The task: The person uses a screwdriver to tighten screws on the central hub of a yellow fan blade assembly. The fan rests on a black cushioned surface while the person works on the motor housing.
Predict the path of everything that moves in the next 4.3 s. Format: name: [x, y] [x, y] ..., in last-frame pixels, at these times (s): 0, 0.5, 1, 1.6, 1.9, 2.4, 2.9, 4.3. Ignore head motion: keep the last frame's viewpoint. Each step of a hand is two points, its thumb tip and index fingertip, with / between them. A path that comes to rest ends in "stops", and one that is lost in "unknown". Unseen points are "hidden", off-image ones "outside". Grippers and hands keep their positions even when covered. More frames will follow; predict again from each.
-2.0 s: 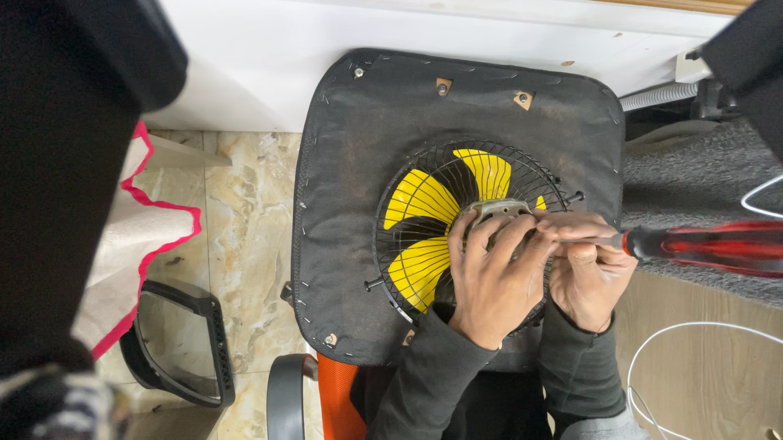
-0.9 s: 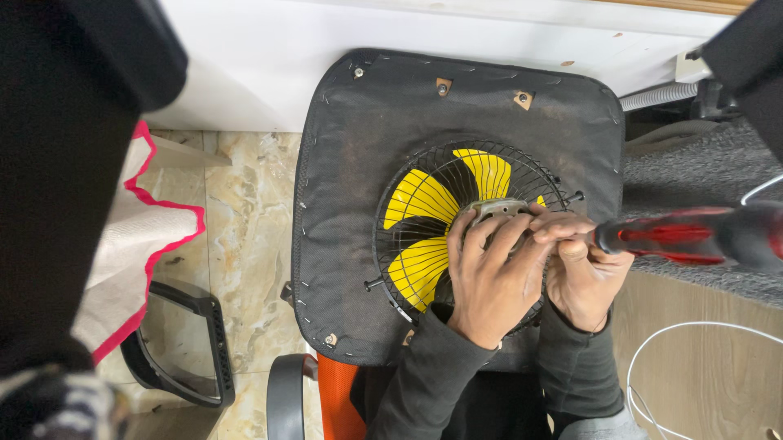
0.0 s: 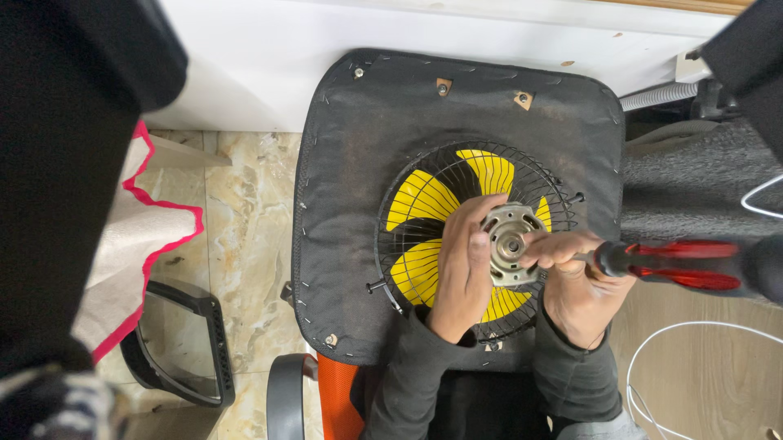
red and black screwdriver: [679, 264] [666, 224] [654, 227] [641, 239] [646, 236] [635, 248] [606, 264] [596, 234]
left hand: [479, 231]/[500, 200] [484, 240]/[510, 203] [483, 243]/[500, 202] [504, 250]/[505, 237] [503, 246]/[510, 229] [501, 248]/[510, 230] [504, 249]/[504, 234] [495, 246]/[496, 237]
right hand: [557, 256]/[556, 254] [543, 248]/[540, 249] [521, 243]/[522, 241] [501, 248]/[518, 240] [513, 247]/[512, 243] [503, 251]/[508, 242] stops

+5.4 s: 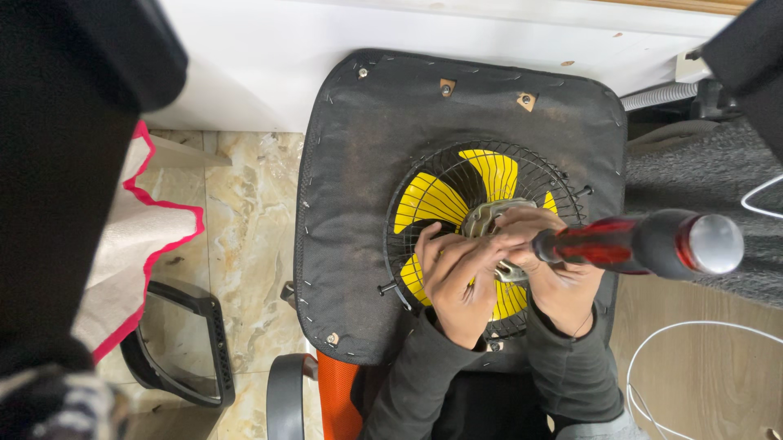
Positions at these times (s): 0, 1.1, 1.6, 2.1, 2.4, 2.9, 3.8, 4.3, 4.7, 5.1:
red and black screwdriver: [624, 244] [629, 253] [624, 263] [629, 256] [621, 249] [626, 264] [617, 251] [654, 243] [630, 257] [607, 271]

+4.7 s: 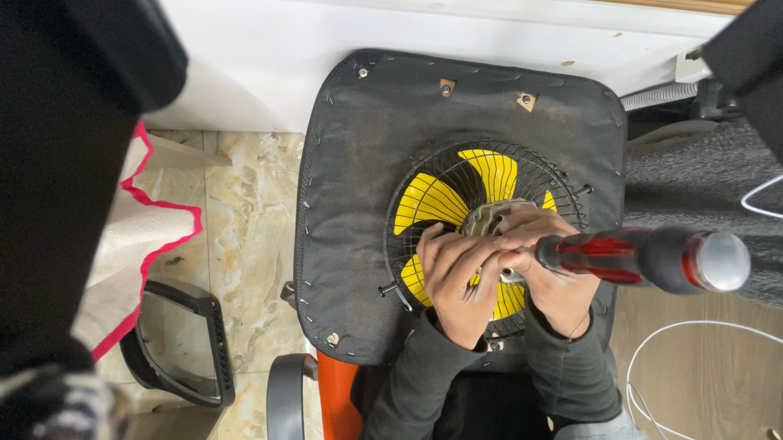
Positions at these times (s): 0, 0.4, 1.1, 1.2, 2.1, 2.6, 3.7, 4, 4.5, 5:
red and black screwdriver: [630, 257] [607, 271] [607, 270] [606, 276] [642, 263] [605, 263] [595, 247] [605, 255] [636, 258] [617, 232]

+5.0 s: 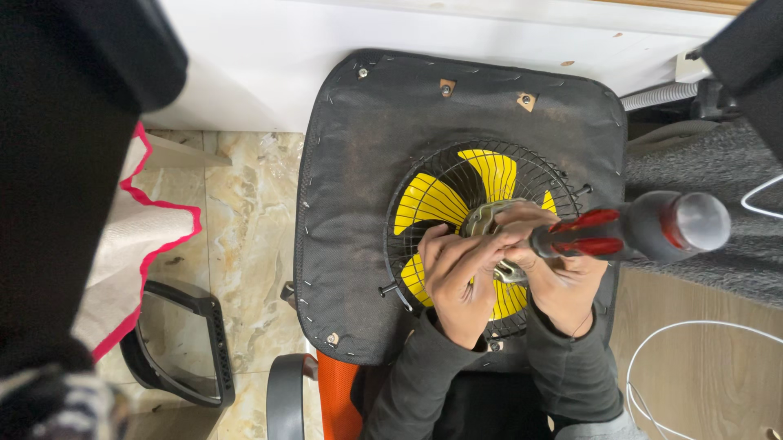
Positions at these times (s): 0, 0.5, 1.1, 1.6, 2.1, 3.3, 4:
red and black screwdriver: [618, 232] [628, 253] [619, 255] [626, 273] [612, 264] [625, 264] [619, 287]
right hand: [503, 254]/[509, 242] [504, 253]/[518, 238] [505, 252]/[513, 243] [500, 265]/[514, 245] [505, 252]/[510, 248] [502, 262]/[511, 246] [496, 269]/[510, 246]

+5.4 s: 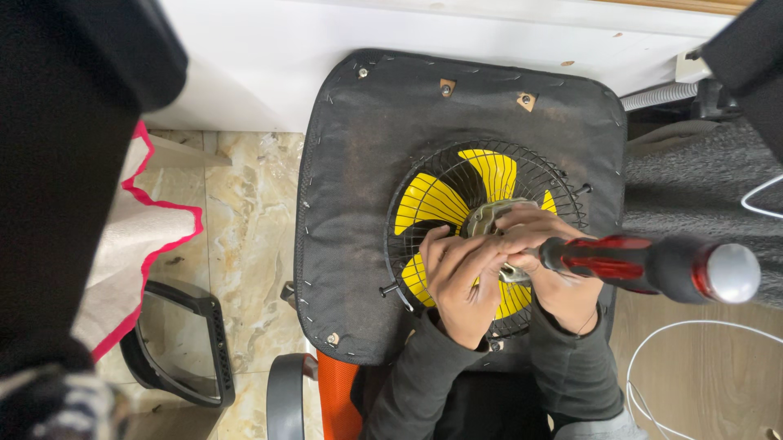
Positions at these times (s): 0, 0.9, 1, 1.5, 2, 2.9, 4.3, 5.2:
red and black screwdriver: [639, 264] [617, 285] [616, 280] [646, 274] [620, 274] [625, 258] [621, 270] [634, 276]

